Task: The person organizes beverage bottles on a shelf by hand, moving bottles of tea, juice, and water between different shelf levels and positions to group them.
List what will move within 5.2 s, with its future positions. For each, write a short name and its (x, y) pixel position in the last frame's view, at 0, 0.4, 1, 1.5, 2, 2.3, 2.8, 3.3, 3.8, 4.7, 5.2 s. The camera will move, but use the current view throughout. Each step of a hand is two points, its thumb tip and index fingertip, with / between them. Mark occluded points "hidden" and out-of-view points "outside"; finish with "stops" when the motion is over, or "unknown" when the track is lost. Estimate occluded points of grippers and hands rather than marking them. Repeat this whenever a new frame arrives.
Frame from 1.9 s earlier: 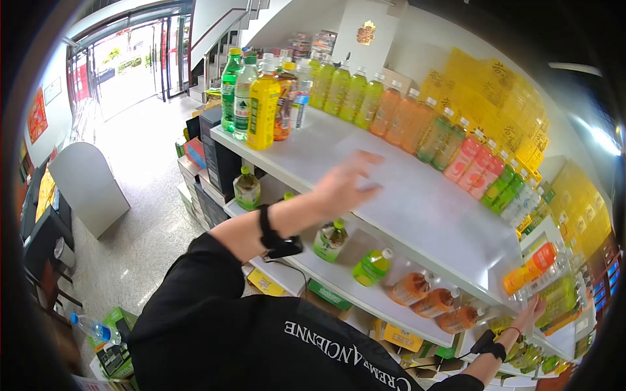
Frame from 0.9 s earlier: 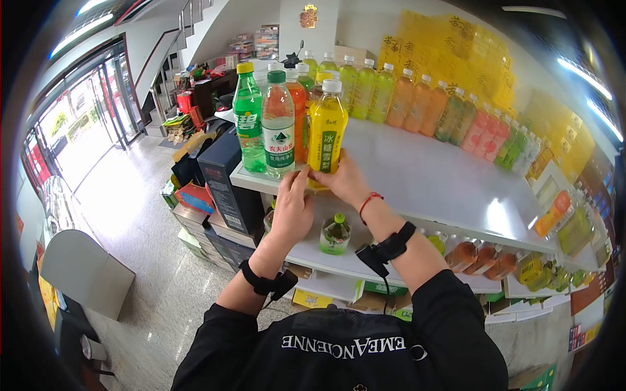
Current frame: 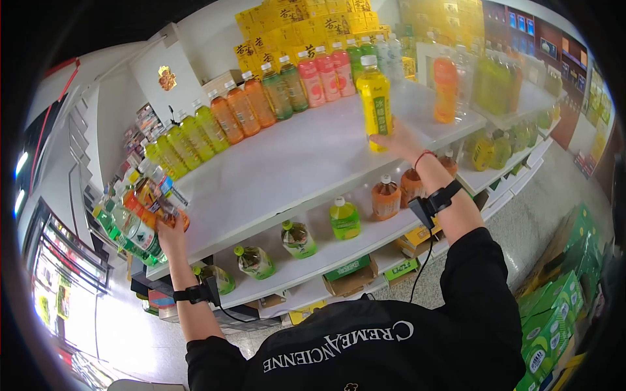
yellow pear drink bottle: (376, 104) (419, 92) (423, 88) (421, 88) (421, 86) (419, 92) stops
amber iced tea bottle: (156, 200) (163, 203) (268, 145) (386, 101) (395, 94) (396, 93) (396, 99) stops
green-capped water bottle: (135, 230) (135, 230) (135, 230) (135, 230) (135, 230) (135, 230) (135, 230) (137, 231) (137, 225) (198, 170) (311, 115)
clear bottle with blue and red label: (164, 183) (164, 183) (164, 183) (164, 183) (164, 183) (164, 183) (164, 183) (164, 183) (163, 183) (305, 126) (371, 105)
left hand: (179, 213)/(163, 217) (181, 210)/(164, 218) (288, 164)/(268, 163) (399, 127)/(374, 120) (408, 121)/(384, 115) (406, 131)/(386, 119) (184, 236)/(160, 232) (164, 251)/(139, 254) (163, 248)/(143, 253) (227, 210)/(199, 195) (335, 159)/(301, 140)
right hand: (371, 137)/(378, 125) (413, 121)/(425, 107) (420, 118)/(430, 102) (419, 119)/(431, 101) (418, 119)/(429, 102) (418, 118)/(429, 107) (419, 109)/(423, 97) (185, 203)/(189, 178) (169, 209)/(176, 185) (303, 162)/(316, 132) (368, 136)/(380, 116)

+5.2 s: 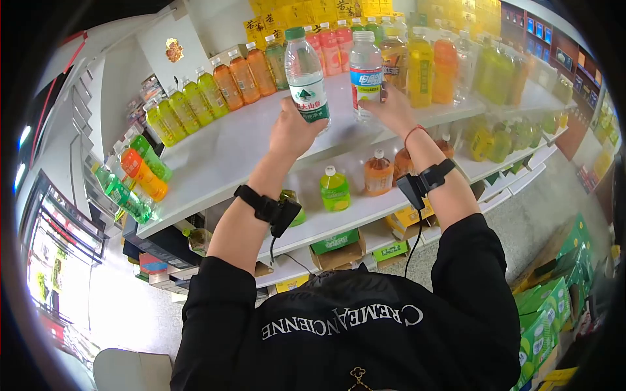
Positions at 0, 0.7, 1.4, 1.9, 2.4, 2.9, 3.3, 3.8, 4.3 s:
green-capped water bottle: (305, 80) (319, 81) (323, 80) (323, 89) stops
clear bottle with blue and red label: (366, 76) (359, 75) (364, 75) (357, 68) (358, 83) stops
green Sprite bottle: (123, 195) (123, 195) (123, 195) (123, 195) (117, 193) (118, 192) (155, 164) (219, 120) (230, 112)
orange juice bottle: (143, 173) (143, 173) (143, 173) (143, 173) (139, 173) (142, 173) (200, 135) (286, 103) (279, 100)
left hand: (324, 122)/(293, 103) (338, 118)/(308, 103) (333, 123)/(304, 103) (159, 210)/(139, 207) (140, 212)/(127, 209) (141, 210)/(132, 208) (181, 190)/(170, 184) (241, 152)/(222, 144) (255, 142)/(235, 138)
right hand: (360, 103)/(375, 87) (357, 103)/(369, 85) (361, 103)/(373, 83) (325, 105)/(330, 86) (150, 189)/(158, 166) (150, 194)/(162, 175) (209, 167)/(221, 144) (282, 133)/(302, 119) (280, 128)/(294, 111)

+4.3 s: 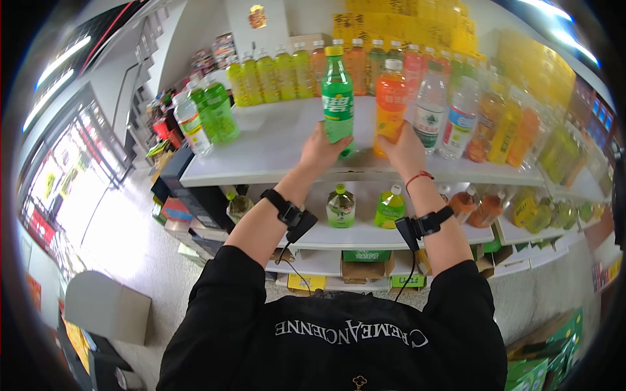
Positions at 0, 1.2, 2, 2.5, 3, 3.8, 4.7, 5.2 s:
clear bottle with red, green and yellow label: (192, 123) (185, 125) (191, 121) (224, 119) (254, 114) (253, 119) stops
green drink bottle with white cap: (220, 110) (220, 110) (223, 109) (285, 110) (300, 109) (302, 111) (303, 108) (305, 114)
green drink bottle with white cap: (202, 109) (202, 109) (202, 109) (202, 109) (202, 109) (202, 111) (200, 129) (204, 131)
left hand: (351, 139)/(329, 126) (196, 146)/(177, 137) (200, 147)/(191, 142) (233, 149)/(220, 140) (265, 147)/(248, 135) (212, 122)/(198, 122) (207, 142)/(197, 132) (210, 169)/(195, 156)
right hand: (381, 136)/(396, 125) (291, 129)/(298, 109) (221, 130)/(237, 119) (278, 137)/(298, 124) (292, 139)/(313, 127) (295, 140)/(313, 125) (294, 142)/(319, 128) (371, 215)/(377, 206)

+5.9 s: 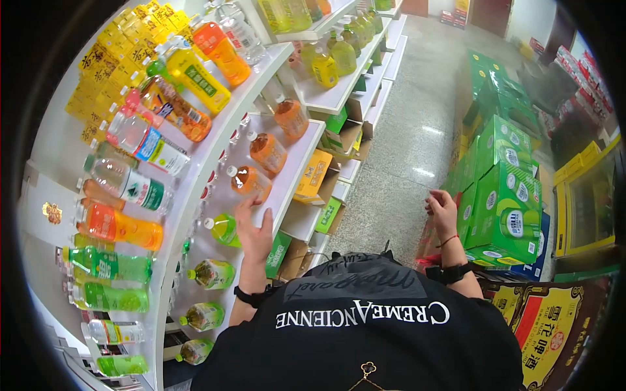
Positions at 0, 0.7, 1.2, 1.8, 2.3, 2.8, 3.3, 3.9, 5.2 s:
large yellow-green tea bottle: hidden hidden hidden (369, 22) (369, 22) (369, 22) (369, 22) (369, 22) (375, 11)
left hand: (265, 212)/(253, 197) (332, 116)/(325, 104) (339, 92)/(332, 86) (381, 48)/(373, 42) (382, 30)/(375, 26) (369, 11)/(363, 10) (363, 14)/(357, 16) (367, 7)/(359, 8) (369, 2)/(363, 2)
right hand: (430, 198)/(430, 192) (426, 128)/(425, 127) (435, 109)/(434, 109) (450, 73)/(449, 74) (424, 42)/(423, 43) (387, 12)/(387, 12) (368, 9)/(367, 10) (375, 5)/(370, 4) (371, 4)/(368, 3)

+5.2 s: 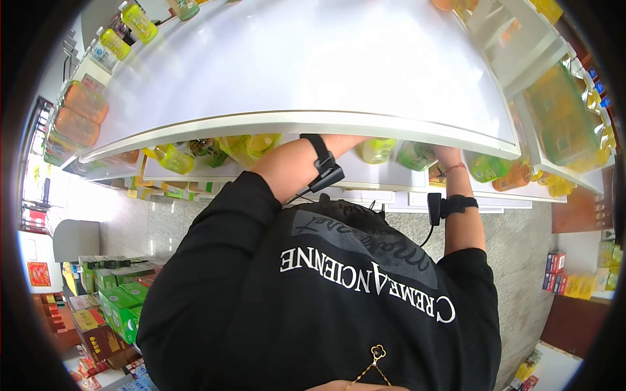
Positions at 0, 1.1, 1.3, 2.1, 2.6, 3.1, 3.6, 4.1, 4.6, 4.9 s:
large green tea bottle: (416, 154) (415, 154) (415, 154) (415, 154) (415, 154) (403, 156) (410, 155) (406, 156) (404, 151) (404, 151)
large yellow-green tea bottle: (260, 147) (260, 147) (261, 149) (300, 148) (329, 144) (324, 138) stops
large yellow-green tea bottle: (235, 148) (235, 148) (233, 149) (244, 148) (271, 144) (276, 145) (268, 145) (254, 150) (223, 151) (223, 151)
left hand: (388, 121)/(390, 108) (215, 147)/(208, 143) (224, 145)/(220, 138) (247, 127)/(250, 111) (262, 114)/(262, 101) (270, 116)/(268, 104) (278, 113)/(280, 104) (278, 119)/(286, 113) (213, 143)/(211, 124) (147, 153)/(145, 145)
right hand: (428, 132)/(430, 124) (305, 134)/(312, 119) (255, 139)/(263, 124) (298, 121)/(311, 111) (333, 104)/(339, 93) (393, 117)/(399, 109) (398, 119)/(403, 103) (399, 121)/(403, 99) (282, 131)/(282, 119) (198, 143)/(200, 127)

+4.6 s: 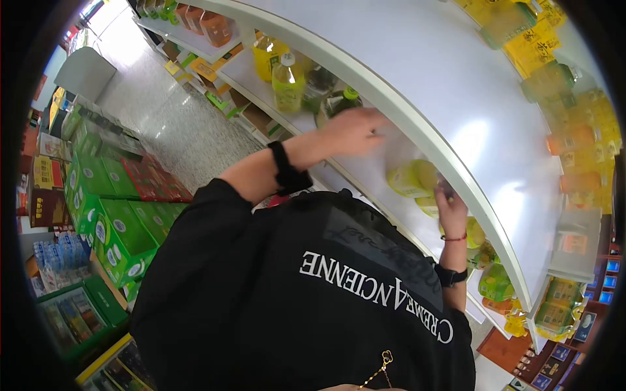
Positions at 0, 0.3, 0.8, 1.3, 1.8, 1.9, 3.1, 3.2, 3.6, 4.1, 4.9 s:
large dark tea bottle with green cap: (337, 108) (337, 108) (347, 116) (379, 146) (380, 149) (380, 150) (319, 85) stops
large dark tea bottle with green cap: (317, 90) (317, 90) (316, 90) (323, 102) (331, 108) (329, 110) (273, 72) stops
large yellow-green bottle with white cap: (288, 85) (285, 83) (280, 67) (280, 67) (280, 67) (280, 67) (256, 54) (260, 56) (269, 63) (268, 64) (245, 49)
large bright yellow drink bottle: (268, 57) (268, 57) (268, 57) (268, 57) (268, 57) (268, 57) (259, 59) (257, 60) (235, 47) (227, 46) (228, 46)
left hand: (382, 140)/(393, 120) (286, 66)/(287, 54) (340, 67)/(345, 61) (349, 79)/(353, 77) (368, 82)/(371, 81) (366, 86)/(370, 84) (271, 40)/(279, 37) (266, 42)/(274, 41) (241, 29)/(248, 26) (230, 30)/(239, 25) (232, 33)/(242, 24)
right hand: (438, 187)/(444, 176) (359, 118)/(372, 104) (364, 111)/(380, 103) (400, 132)/(410, 128) (405, 138)/(412, 135) (404, 141)/(413, 138) (288, 55)/(298, 52) (295, 55)/(302, 54) (300, 60)/(311, 59) (307, 44)/(315, 38) (276, 45)/(282, 37)

